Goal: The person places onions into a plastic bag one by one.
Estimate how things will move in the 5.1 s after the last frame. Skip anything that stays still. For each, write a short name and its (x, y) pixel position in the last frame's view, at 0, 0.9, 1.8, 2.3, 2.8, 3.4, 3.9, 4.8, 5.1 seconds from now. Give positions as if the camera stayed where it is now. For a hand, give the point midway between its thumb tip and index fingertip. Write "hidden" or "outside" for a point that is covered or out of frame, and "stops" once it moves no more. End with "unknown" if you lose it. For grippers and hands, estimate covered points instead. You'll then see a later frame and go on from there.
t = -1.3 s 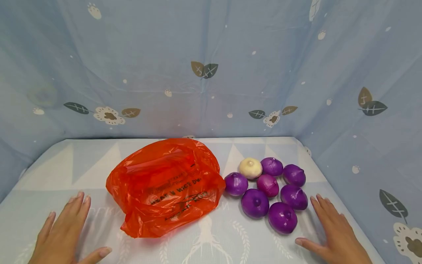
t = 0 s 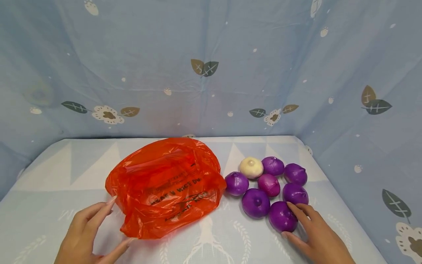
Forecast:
purple onion: (283, 216) (283, 216) (281, 215) (282, 217) (283, 214) (264, 205) (219, 207) (152, 206) (135, 198)
left hand: (127, 223) (129, 228) (132, 233) (133, 235) stops
right hand: (283, 221) (279, 219) (281, 219) (281, 220) (281, 218) (262, 209) (219, 210) (154, 206) (134, 198)

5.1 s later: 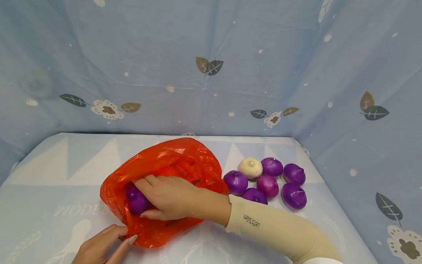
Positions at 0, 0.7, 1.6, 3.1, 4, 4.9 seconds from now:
purple onion: (137, 199) (139, 188) stops
right hand: (135, 199) (134, 187) (136, 188) (149, 202) (210, 222) (248, 208)

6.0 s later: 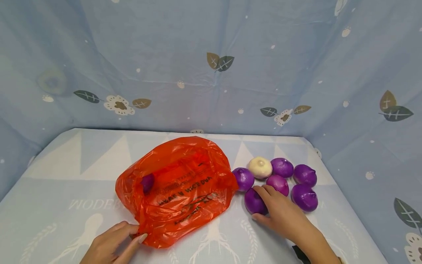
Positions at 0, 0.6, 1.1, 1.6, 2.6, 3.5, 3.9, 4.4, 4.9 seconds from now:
purple onion: (256, 201) (256, 201) (255, 203) (255, 204) (246, 212) (178, 196) (172, 178) (162, 178) (161, 178)
right hand: (251, 203) (252, 203) (250, 205) (251, 206) (238, 215) (177, 197) (170, 180) (161, 178) (163, 178)

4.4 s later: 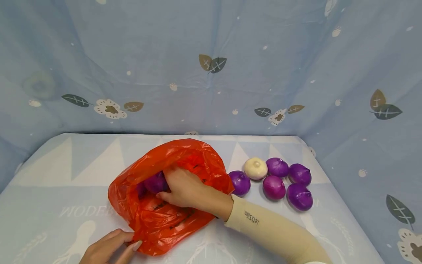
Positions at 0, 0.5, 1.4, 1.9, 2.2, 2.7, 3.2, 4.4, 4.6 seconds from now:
right hand: (156, 182) (157, 182) (165, 182) (172, 188) (174, 195) (190, 217) (228, 196) (240, 190) (236, 189)

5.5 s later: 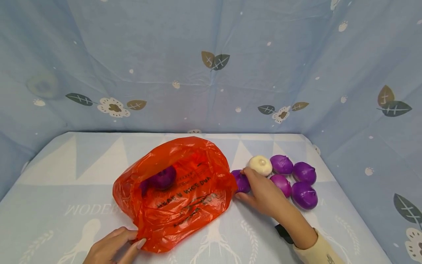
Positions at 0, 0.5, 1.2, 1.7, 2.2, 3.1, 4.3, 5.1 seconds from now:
purple onion: (240, 182) (240, 181) (240, 182) (242, 185) (244, 192) (200, 205) (185, 175) (184, 166)
right hand: (237, 186) (237, 187) (236, 188) (238, 187) (241, 192) (197, 205) (187, 173) (184, 164)

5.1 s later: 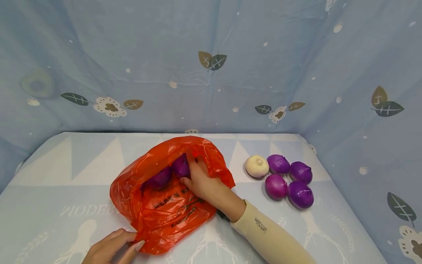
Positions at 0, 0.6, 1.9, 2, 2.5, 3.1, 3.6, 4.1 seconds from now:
right hand: (181, 164) (185, 168) (193, 194) (195, 198) (219, 203) (260, 187) (271, 184) (270, 184)

